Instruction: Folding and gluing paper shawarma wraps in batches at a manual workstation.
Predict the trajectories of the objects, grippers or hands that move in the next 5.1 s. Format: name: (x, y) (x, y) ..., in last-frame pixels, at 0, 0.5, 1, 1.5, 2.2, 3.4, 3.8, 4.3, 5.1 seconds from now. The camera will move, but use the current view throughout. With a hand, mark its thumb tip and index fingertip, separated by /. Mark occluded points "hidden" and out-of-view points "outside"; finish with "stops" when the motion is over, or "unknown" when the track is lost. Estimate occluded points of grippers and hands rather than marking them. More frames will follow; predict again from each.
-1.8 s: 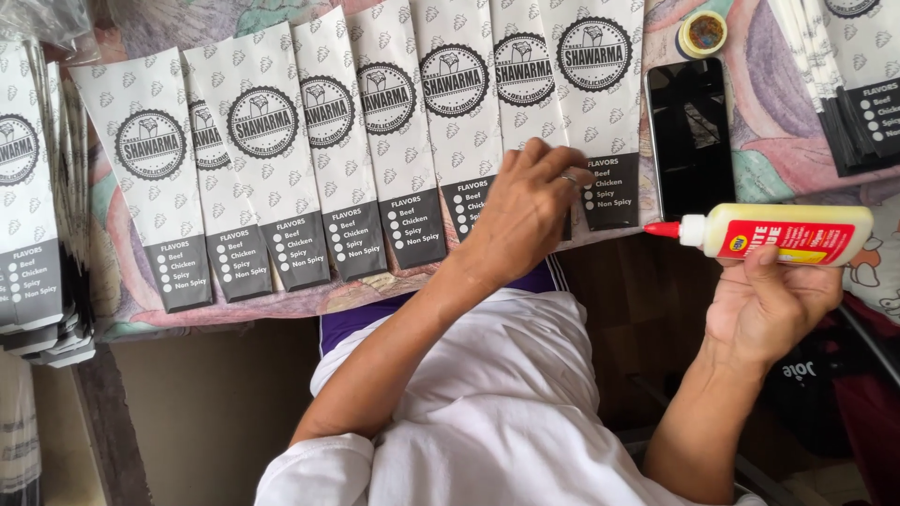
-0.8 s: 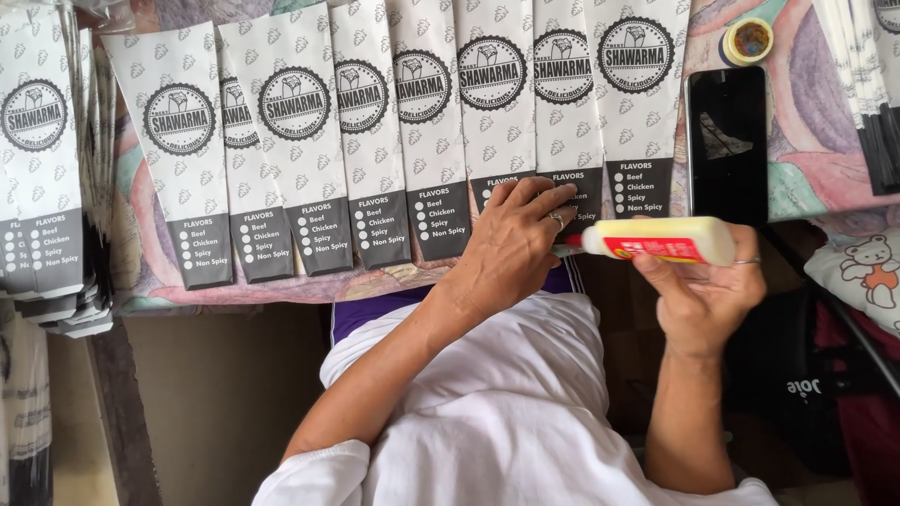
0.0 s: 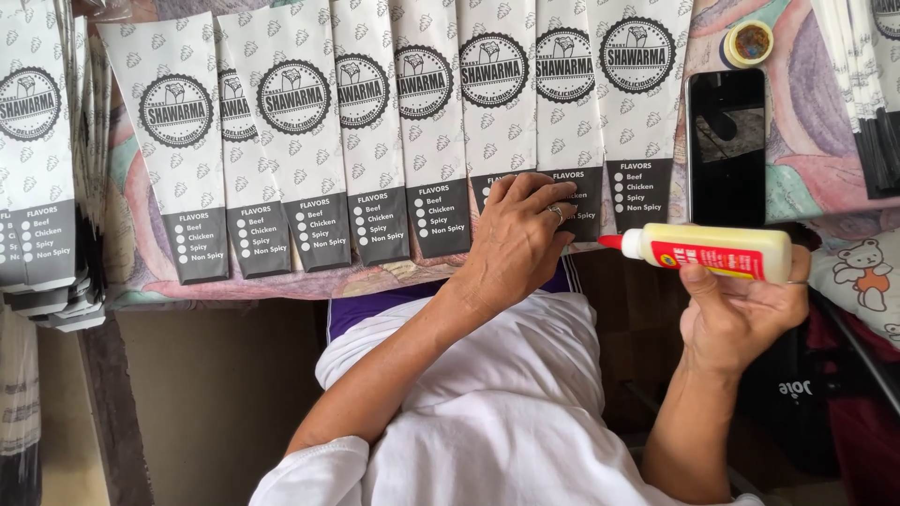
white glue bottle with red nozzle: (709, 252) (687, 245) (673, 243) (642, 242) (593, 236) (572, 240) (607, 240) (651, 243) (497, 240)
left hand: (568, 233)/(570, 211) (540, 222)/(574, 210) (536, 224)/(572, 209) (506, 235)/(504, 225) (502, 258)/(501, 227) (482, 231)/(500, 228) (473, 228)/(505, 224) (459, 224)/(490, 219) (435, 274)/(432, 238)
right hand: (689, 260)/(748, 251) (667, 254)/(721, 248) (657, 254)/(710, 246) (632, 255)/(684, 238) (584, 252)/(626, 228) (565, 255)/(610, 231) (594, 251)/(643, 232) (632, 256)/(683, 239) (491, 259)/(527, 228)

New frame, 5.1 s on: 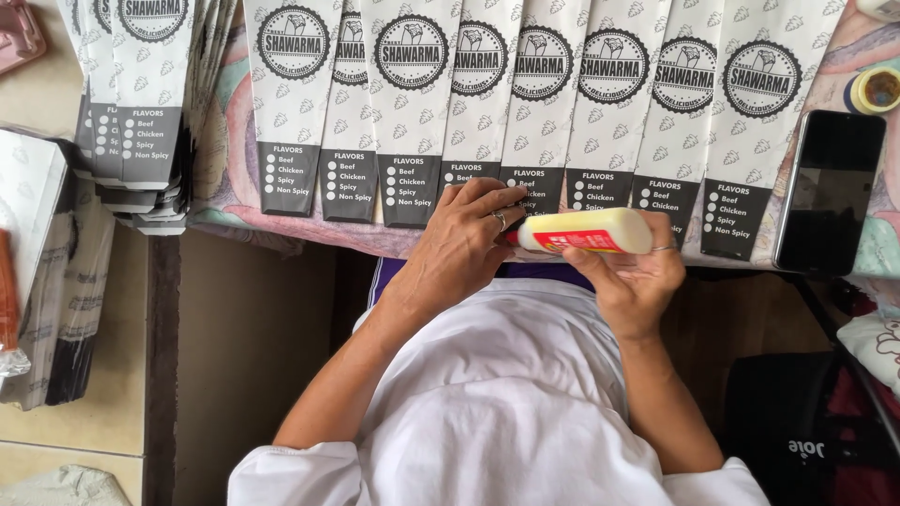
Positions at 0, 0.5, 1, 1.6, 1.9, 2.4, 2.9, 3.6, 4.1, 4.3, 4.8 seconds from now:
white glue bottle with red nozzle: (585, 232) (648, 241) (602, 234) (621, 228) (562, 220) (539, 221) (541, 225) (564, 210) (485, 204) (457, 204) (496, 204)
left hand: (513, 253)/(521, 216) (522, 235)/(521, 215) (499, 221)/(522, 216) (464, 206)/(466, 204) (460, 241)/(462, 219) (456, 248)/(460, 218) (449, 222)/(461, 216) (399, 195)/(411, 193) (390, 239)/(397, 205) (386, 247)/(395, 206) (394, 233)/(398, 204)
right hand: (574, 249)/(619, 225) (633, 253)/(684, 233) (589, 248)/(636, 229) (611, 242)/(659, 223) (547, 237)/(592, 212) (527, 241)/(566, 212) (529, 245)/(569, 218) (554, 227)/(600, 198) (475, 226)/(508, 192) (451, 223)/(479, 189) (488, 226)/(519, 191)

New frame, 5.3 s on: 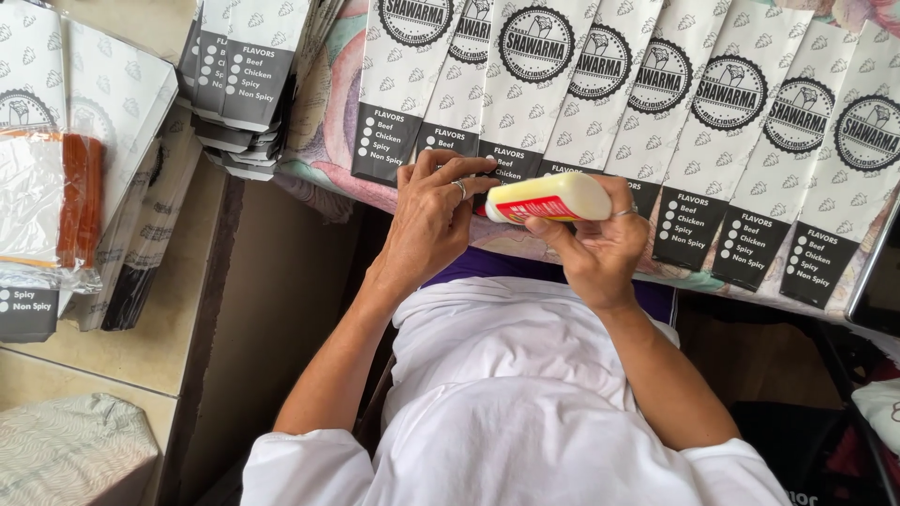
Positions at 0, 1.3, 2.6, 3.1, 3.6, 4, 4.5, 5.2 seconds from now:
white glue bottle with red nozzle: (547, 200) (463, 163) (527, 159) (415, 146) (418, 143) (423, 146) (403, 147) (419, 138)
left hand: (466, 199)/(499, 188) (413, 214)/(424, 175) (372, 155)/(381, 146) (354, 182)/(353, 155) (347, 190)/(350, 155) (360, 176)/(352, 154) (341, 172)/(352, 155) (322, 161)/(356, 155)
right hand: (536, 218)/(574, 190) (454, 188)/(485, 154) (515, 180)/(561, 142) (408, 170)/(436, 134) (411, 169)/(435, 130) (417, 170)/(448, 130) (397, 174)/(423, 134) (412, 163)/(441, 124)

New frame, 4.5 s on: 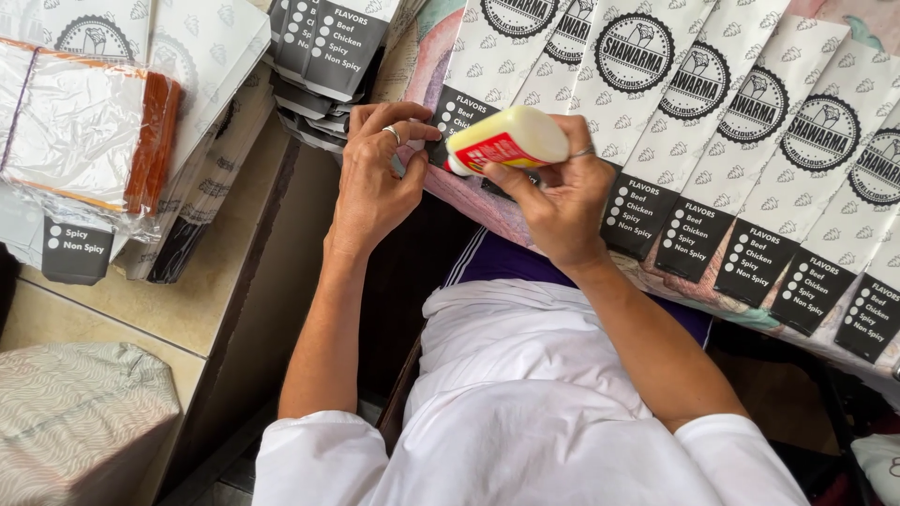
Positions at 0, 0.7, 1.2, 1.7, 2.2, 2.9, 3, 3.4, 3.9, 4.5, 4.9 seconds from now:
white glue bottle with red nozzle: (506, 142) (525, 134) (814, 260) outside outside stops
printed paper shawarma wrapper: (887, 260) (887, 260) (887, 260) (887, 260) outside outside outside stops
left hand: (422, 156)/(439, 140) (408, 142)/(446, 141) (400, 158)/(430, 144) (799, 257)/(847, 257) outside (881, 338)/(862, 333) (877, 335)/(855, 331) (869, 331)/(844, 326) (842, 325)/(843, 322) (855, 333)/(861, 309) (832, 325)/(854, 308)
right hand: (489, 168)/(525, 131) (508, 159)/(548, 123) (830, 277)/(872, 248) outside outside outside outside outside outside outside outside

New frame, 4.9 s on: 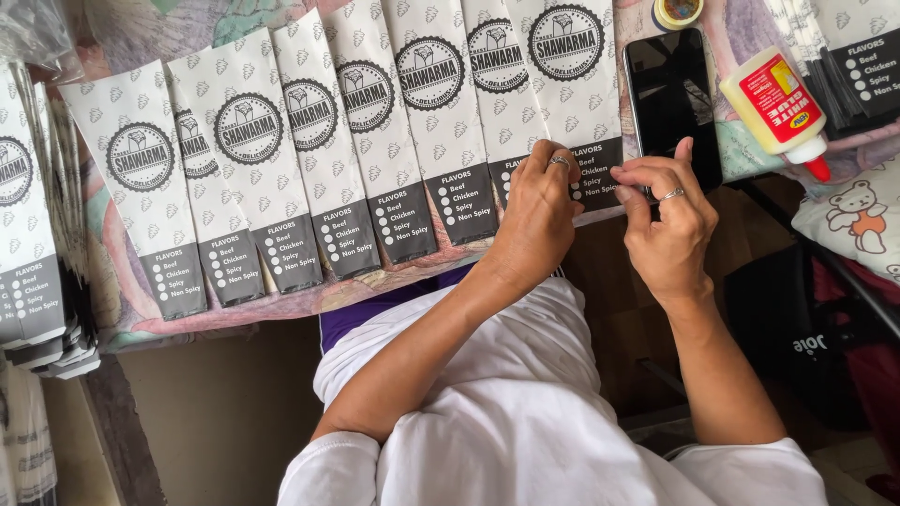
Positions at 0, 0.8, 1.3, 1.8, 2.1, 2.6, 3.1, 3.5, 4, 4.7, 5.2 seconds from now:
left hand: (580, 209)/(574, 189) (588, 206)/(577, 188) (578, 207)/(577, 188) (540, 221)/(559, 191) (509, 232)/(520, 211) (521, 232)/(517, 231) (520, 223)/(512, 227) (515, 222)/(511, 217) (530, 220)/(512, 211) (542, 219)/(518, 208) (520, 225)/(513, 217)
right hand: (617, 177)/(620, 178) (617, 177)/(620, 178) (609, 181)/(617, 174) (614, 185)/(596, 168) (550, 225)/(548, 208) (558, 224)/(558, 220) (551, 209)/(566, 219) (549, 199)/(564, 201) (550, 199)/(561, 203) (542, 203)/(558, 202) (538, 203)/(557, 199)

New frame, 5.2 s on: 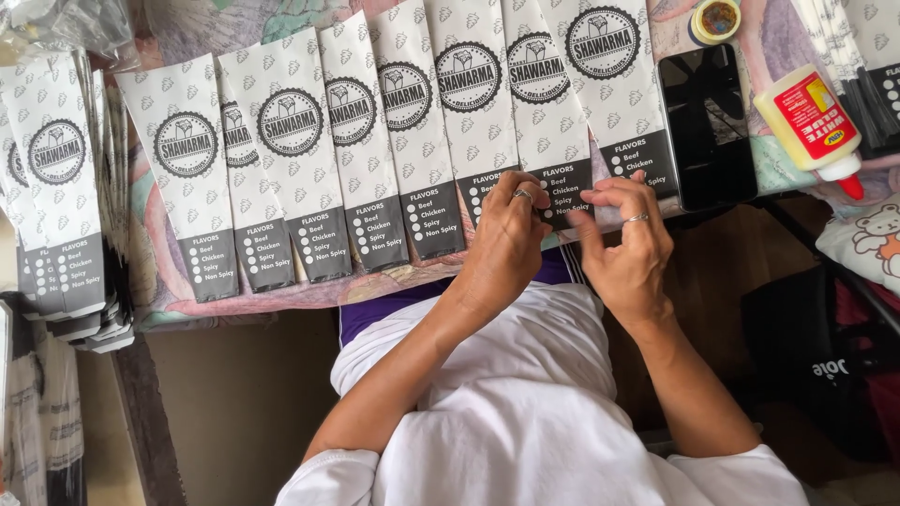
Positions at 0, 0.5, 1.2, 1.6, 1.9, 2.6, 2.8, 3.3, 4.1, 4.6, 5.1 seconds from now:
left hand: (547, 227)/(541, 218) (533, 237)/(542, 228) (486, 247)/(484, 233) (488, 249)/(487, 248) (486, 246)/(484, 248) (489, 242)/(482, 240) (481, 242)/(481, 235) (508, 234)/(480, 230) (512, 237)/(482, 232) (487, 241)/(481, 232) (462, 242)/(473, 233)
right hand: (571, 203)/(590, 201) (590, 208)/(579, 204) (514, 244)/(510, 229) (521, 243)/(520, 237) (523, 239)/(522, 239) (510, 227)/(523, 224) (505, 227)/(518, 212) (513, 222)/(517, 214) (510, 222)/(518, 213) (520, 218)/(520, 211) (527, 217)/(517, 215)

